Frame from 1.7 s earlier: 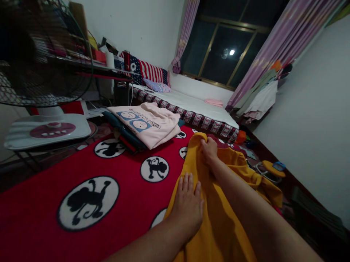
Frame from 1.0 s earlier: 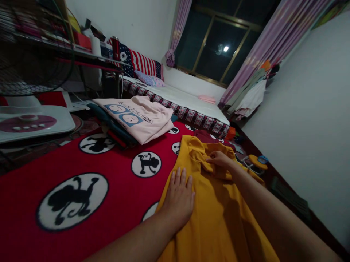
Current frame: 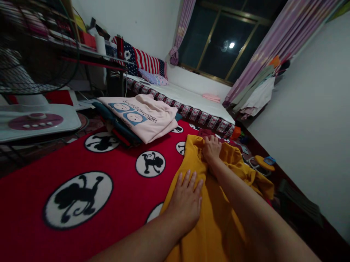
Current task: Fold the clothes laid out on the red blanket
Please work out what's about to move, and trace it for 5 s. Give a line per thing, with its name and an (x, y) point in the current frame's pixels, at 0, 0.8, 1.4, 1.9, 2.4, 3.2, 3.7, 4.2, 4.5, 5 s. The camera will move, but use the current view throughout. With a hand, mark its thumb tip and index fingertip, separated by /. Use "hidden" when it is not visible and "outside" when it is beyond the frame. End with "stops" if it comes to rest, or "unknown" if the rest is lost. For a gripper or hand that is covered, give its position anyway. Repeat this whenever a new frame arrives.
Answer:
mustard yellow long-sleeved top: (212, 196) (214, 233) (214, 231) (214, 231) (210, 227) (219, 230) (214, 220) (220, 229) (236, 254) (217, 221)
left hand: (204, 197)/(204, 180) (204, 203)/(205, 192) (207, 216)/(207, 218) (209, 210)/(214, 202) (200, 208)/(196, 185) (209, 204)/(209, 187) (209, 204)/(209, 187) (199, 179)/(199, 168) (170, 157)/(178, 156) (200, 188)/(201, 177)
right hand: (205, 143)/(204, 141) (206, 176)/(202, 170) (212, 184)/(210, 171) (211, 184)/(212, 169) (204, 184)/(202, 173) (260, 186)/(256, 174) (293, 183)/(288, 181) (317, 161)/(315, 149) (237, 230)/(218, 223) (223, 168)/(219, 162)

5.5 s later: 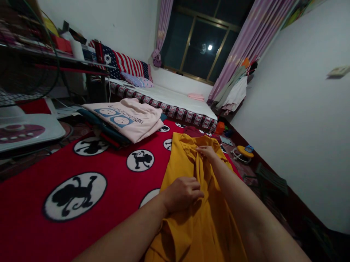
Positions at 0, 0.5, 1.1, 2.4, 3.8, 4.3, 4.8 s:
left hand: (201, 198)/(201, 198) (198, 198)/(202, 196) (193, 183)/(198, 181) (190, 184)/(188, 181) (186, 165)/(186, 162) (191, 171)/(193, 171) (223, 204)/(224, 207)
right hand: (197, 148)/(198, 149) (202, 143)/(201, 144) (199, 147)/(199, 145) (292, 164)/(290, 159) (217, 161)/(221, 158) (218, 157)/(217, 152) (210, 166)/(207, 164)

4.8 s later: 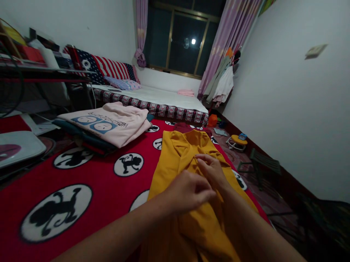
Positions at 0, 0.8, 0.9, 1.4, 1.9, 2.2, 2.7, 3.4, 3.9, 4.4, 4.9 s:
mustard yellow long-sleeved top: (192, 193) (190, 188) (190, 188) (191, 187) (192, 187) (192, 187) (192, 187) (193, 189) (191, 189) (187, 188) (190, 195)
left hand: (209, 195)/(211, 197) (180, 168)/(181, 165) (180, 169)/(182, 169) (169, 162)/(168, 158) (175, 172)/(179, 170) (177, 176)/(182, 172) (177, 174)/(181, 172) (177, 174)/(181, 173) (176, 172)/(180, 171) (162, 159)/(163, 156) (161, 158)/(162, 155)
right hand: (198, 160)/(196, 158) (188, 142)/(188, 146) (188, 143)/(187, 146) (192, 146)/(191, 148) (186, 139)/(185, 138) (183, 145)/(183, 145) (182, 145)/(183, 144) (185, 150)/(185, 149) (188, 138)/(188, 141) (176, 142)/(177, 140) (208, 196)/(198, 189)

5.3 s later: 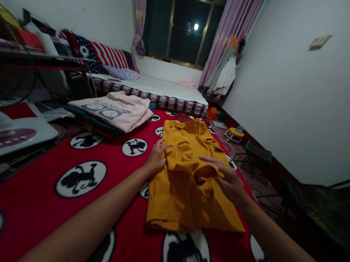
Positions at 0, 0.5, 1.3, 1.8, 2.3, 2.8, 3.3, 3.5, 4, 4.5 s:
mustard yellow long-sleeved top: (190, 175) (190, 173) (190, 164) (190, 164) (190, 163) (190, 164) (190, 165) (191, 164) (191, 163) (189, 167)
left hand: (166, 156)/(172, 146) (154, 172)/(164, 176) (176, 121)/(177, 122) (176, 133)/(176, 132) (175, 119)/(175, 119) (174, 130)/(174, 128) (171, 120)/(171, 121) (178, 123)/(176, 122) (180, 138)/(179, 132) (177, 140)/(179, 134)
right hand: (208, 171)/(200, 167) (194, 211)/(184, 204) unknown

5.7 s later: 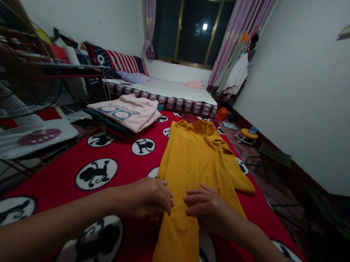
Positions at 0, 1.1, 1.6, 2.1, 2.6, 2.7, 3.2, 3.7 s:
left hand: (164, 213)/(173, 221) (175, 173)/(177, 172) (185, 165)/(187, 156) (186, 166)/(188, 157) (185, 165)/(189, 162) (186, 167)/(191, 165) (182, 163)/(189, 160) (175, 143)/(169, 133)
right hand: (195, 221)/(185, 220) (194, 167)/(191, 164) (185, 173)/(182, 161) (236, 182)/(245, 186) (242, 112)/(246, 109) (217, 122)/(219, 109) (230, 192)/(231, 179) (226, 197)/(224, 186)

